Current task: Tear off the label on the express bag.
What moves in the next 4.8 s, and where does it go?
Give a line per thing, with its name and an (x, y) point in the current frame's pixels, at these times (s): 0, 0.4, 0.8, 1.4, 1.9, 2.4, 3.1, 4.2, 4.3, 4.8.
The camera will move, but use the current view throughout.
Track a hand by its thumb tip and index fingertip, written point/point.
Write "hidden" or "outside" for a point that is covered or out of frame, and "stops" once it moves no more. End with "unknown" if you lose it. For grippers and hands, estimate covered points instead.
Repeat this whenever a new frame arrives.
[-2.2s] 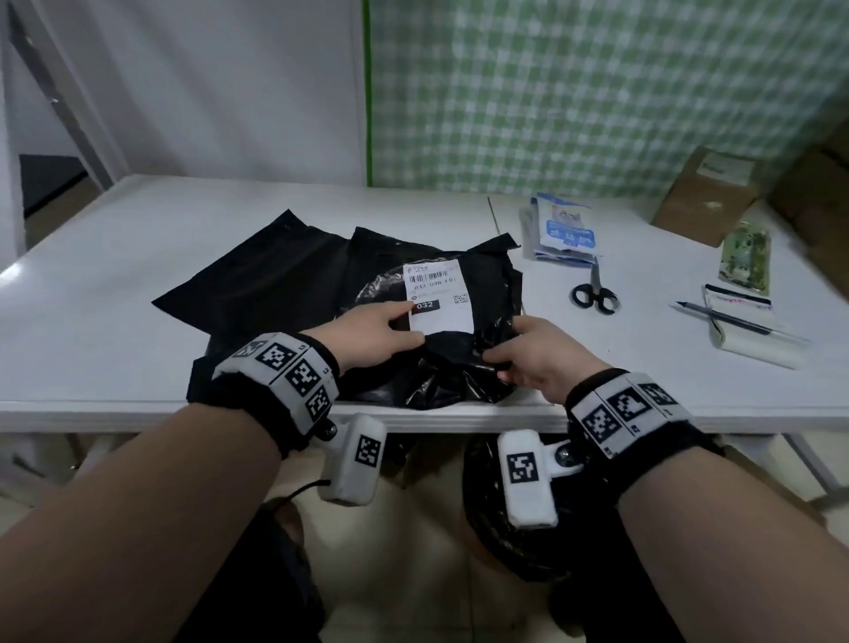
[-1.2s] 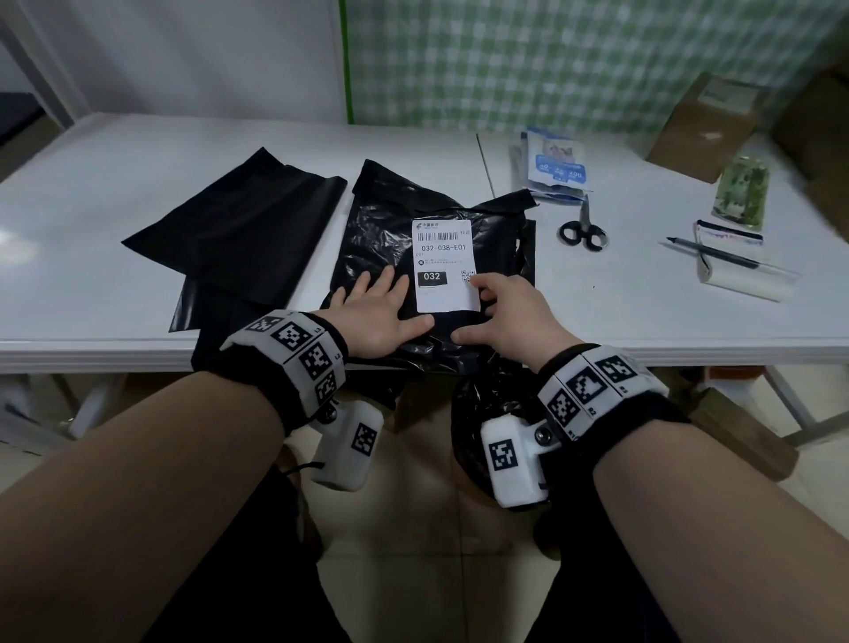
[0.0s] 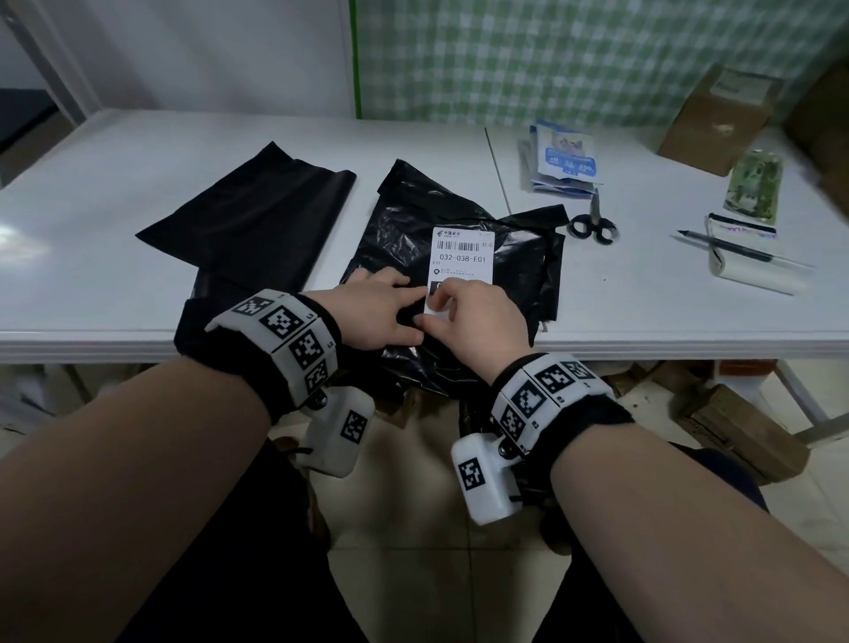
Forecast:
glossy black express bag: (448, 276) (453, 276) (455, 283) (457, 288) (457, 283) (457, 284) (442, 274) (433, 283) (432, 281) (442, 274)
white shipping label: (460, 269) (461, 271) (464, 285) (465, 284) (466, 281) (465, 281) (457, 264) (439, 279) (439, 278) (441, 260)
left hand: (426, 337)/(429, 289) (435, 343)/(423, 272) (428, 348)/(423, 283) (415, 346)/(424, 286) (419, 348)/(424, 288) (431, 345)/(426, 286) (419, 296)/(398, 258) (411, 350)/(381, 272) (408, 349)/(384, 272) (422, 259)/(376, 304)
right hand: (415, 314)/(432, 307) (416, 309)/(430, 305) (421, 337)/(438, 315) (427, 319)/(423, 325) (449, 307)/(452, 321) (434, 335)/(450, 329) (424, 295)/(429, 308) (417, 334)/(421, 328) (422, 329)/(426, 330) (440, 280)/(440, 288)

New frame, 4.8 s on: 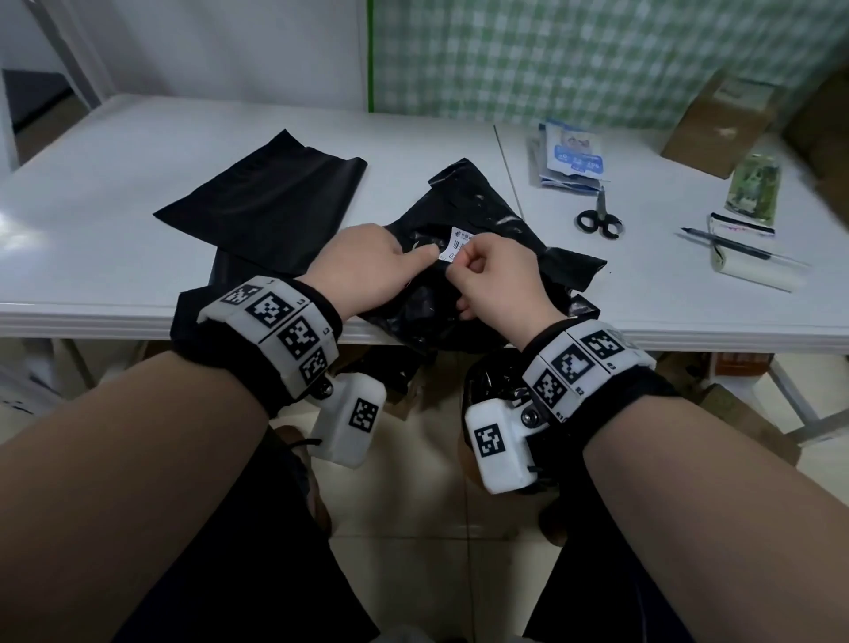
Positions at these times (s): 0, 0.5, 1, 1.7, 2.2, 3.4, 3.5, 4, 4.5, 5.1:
glossy black express bag: (458, 259) (472, 267) (473, 266) (462, 265) (457, 264) (453, 261) (453, 261) (453, 270) (460, 262) (456, 253)
white shipping label: (456, 245) (458, 248) (462, 221) (454, 238) (453, 242) (466, 245) (467, 245) (457, 240) (477, 246) (486, 251)
left hand: (439, 243)/(392, 286) (454, 261)/(459, 268) (454, 232)/(459, 223) (447, 243)/(453, 253) (449, 247)/(450, 259) (445, 247)/(449, 258) (445, 247)/(451, 252) (460, 237)/(466, 263) (454, 250)/(460, 262) (446, 246)/(452, 264)
right hand: (455, 265)/(456, 272) (447, 269)/(458, 272) (457, 240)/(465, 230) (450, 254)/(452, 260) (452, 259)/(453, 269) (471, 246)/(475, 254) (474, 242)/(476, 250) (447, 251)/(461, 263) (474, 244)/(486, 252) (486, 239)/(499, 245)

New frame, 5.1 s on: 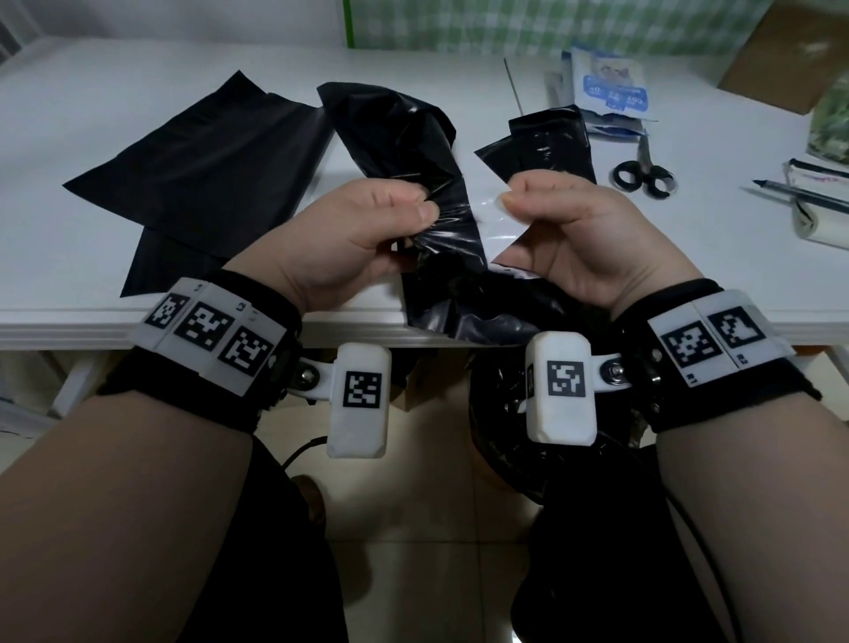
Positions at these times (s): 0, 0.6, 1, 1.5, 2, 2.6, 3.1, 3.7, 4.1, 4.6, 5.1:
glossy black express bag: (451, 225) (446, 235) (442, 231) (432, 226) (451, 225) (439, 230) (455, 220) (454, 212) (462, 168) (456, 167) (452, 168)
white shipping label: (494, 221) (474, 225) (476, 221) (473, 205) (485, 180) (469, 155) (486, 136) (521, 112) (531, 86) (517, 94) (504, 100)
left hand: (437, 216)/(446, 240) (448, 201)/(453, 223) (446, 188)/(469, 208) (434, 178)/(461, 205) (458, 249)/(470, 238) (420, 217)/(430, 201) (448, 231)/(465, 219) (430, 176)/(383, 149) (474, 171)/(467, 182) (428, 196)/(448, 167) (457, 189)/(451, 177)
right hand: (493, 203)/(513, 212) (454, 190)/(472, 234) (461, 192)/(444, 205) (462, 152)/(434, 195) (465, 187)/(466, 209) (460, 183)/(478, 222) (472, 194)/(479, 219) (494, 151)/(511, 193) (491, 135)/(490, 166) (443, 177)/(468, 195) (450, 201)/(477, 216)

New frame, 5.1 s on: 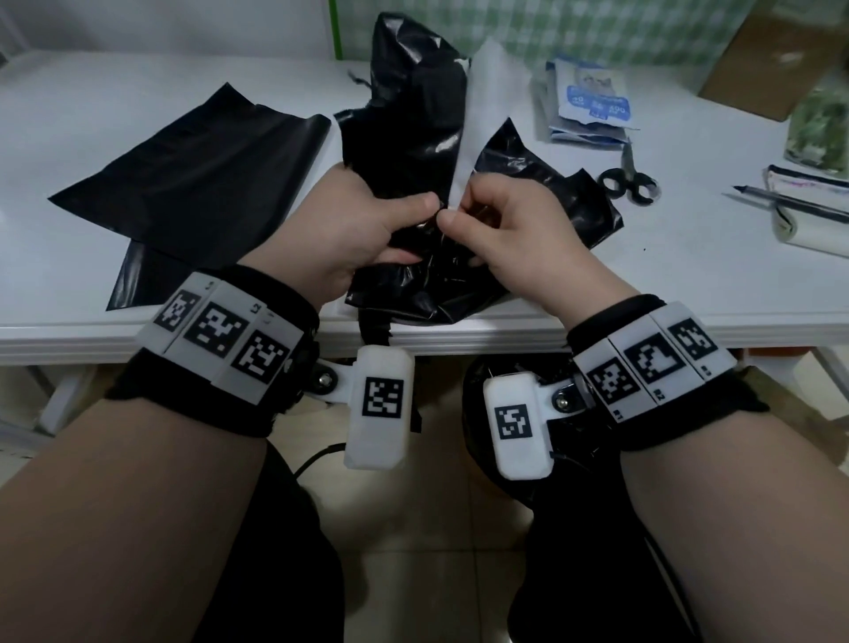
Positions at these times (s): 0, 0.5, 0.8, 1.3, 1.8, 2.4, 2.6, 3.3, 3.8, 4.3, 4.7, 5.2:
glossy black express bag: (438, 179) (433, 213) (428, 212) (425, 222) (426, 211) (433, 192) (428, 206) (426, 211) (425, 178) (455, 151) (450, 162) (463, 145)
white shipping label: (487, 113) (472, 140) (467, 132) (469, 152) (472, 141) (485, 131) (464, 135) (454, 129) (459, 107) (504, 96) (525, 110) (546, 111)
left hand: (443, 199)/(437, 187) (423, 186)/(434, 180) (432, 170)/(445, 182) (425, 161)/(450, 166) (422, 160)/(449, 168) (465, 187)/(461, 193) (459, 225)/(471, 206) (428, 222)/(448, 195) (430, 197)/(428, 197) (453, 203)/(430, 145) (423, 206)/(390, 160) (460, 175)/(449, 176)
right hand: (436, 211)/(463, 226) (460, 217)/(477, 232) (439, 190)/(462, 227) (444, 176)/(421, 200) (455, 171)/(423, 175) (448, 182)/(461, 216) (450, 190)/(445, 217) (470, 137)/(463, 210) (455, 178)/(460, 196) (454, 159)/(458, 169) (467, 157)/(452, 181) (462, 167)/(463, 205)

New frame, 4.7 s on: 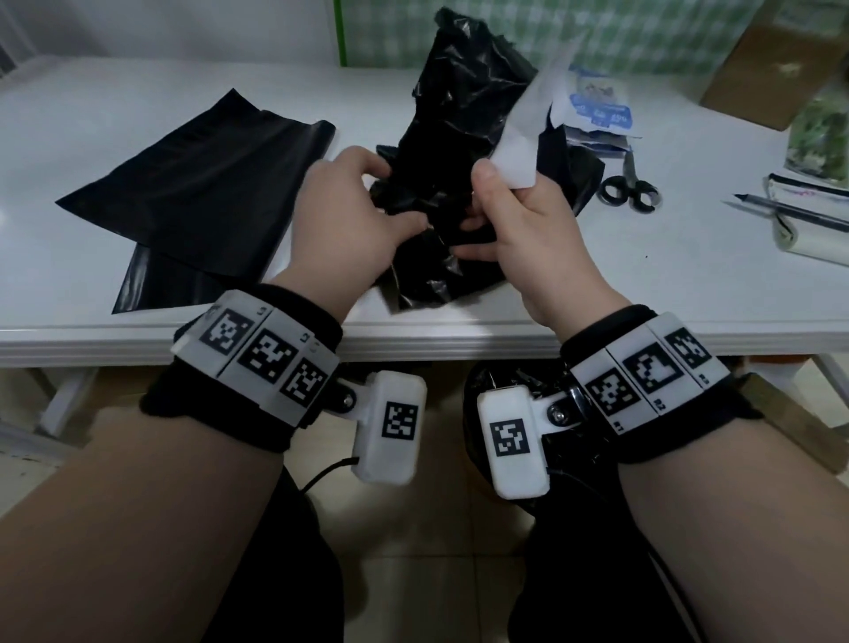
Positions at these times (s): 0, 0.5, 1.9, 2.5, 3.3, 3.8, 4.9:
glossy black express bag: (454, 170) (468, 153) (454, 184) (450, 189) (454, 206) (453, 211) (433, 231)
white shipping label: (529, 119) (550, 121) (516, 130) (513, 133) (511, 139) (508, 146) (495, 127)
left hand: (427, 213)/(395, 167) (465, 183)/(454, 184) (451, 174)/(446, 214) (430, 185)/(403, 210) (449, 197)/(427, 228) (442, 202)/(420, 231) (420, 196)/(387, 239)
right hand: (471, 165)/(457, 188) (466, 175)/(467, 213) (454, 187)/(472, 233) (477, 199)/(510, 240) (447, 203)/(493, 241) (451, 227)/(474, 251) (441, 142)/(490, 205)

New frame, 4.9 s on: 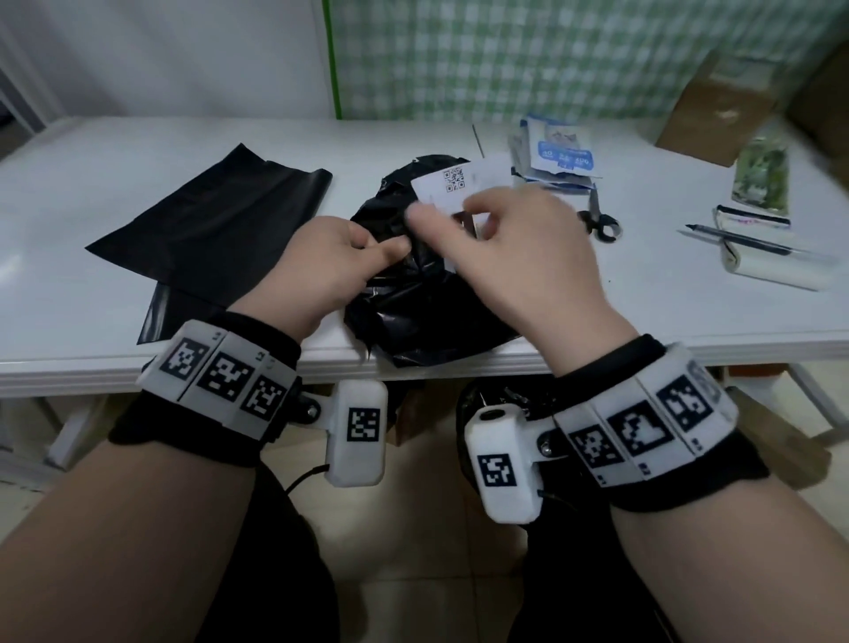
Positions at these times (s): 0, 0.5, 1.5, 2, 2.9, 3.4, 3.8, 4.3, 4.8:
glossy black express bag: (418, 265) (383, 273) (408, 279) (419, 284) (416, 273) (417, 283) (422, 281) (427, 280) (437, 279)
white shipping label: (462, 186) (431, 208) (436, 264) (471, 261) (443, 244) (463, 254) (494, 252) (528, 250) (558, 244)
left hand: (406, 237)/(379, 273) (361, 257)/(324, 261) (463, 341)/(406, 272) (465, 339)/(406, 272) (453, 326)/(424, 263) (474, 340)/(425, 253) (489, 338)/(427, 264) stops
right hand: (418, 199)/(462, 245) (428, 234)/(443, 268) (443, 263)/(460, 300) (486, 255)/(473, 258) (431, 254)/(467, 302) (456, 259)/(482, 303) (491, 255)/(479, 270) (547, 248)/(533, 250) (602, 238)/(574, 246)

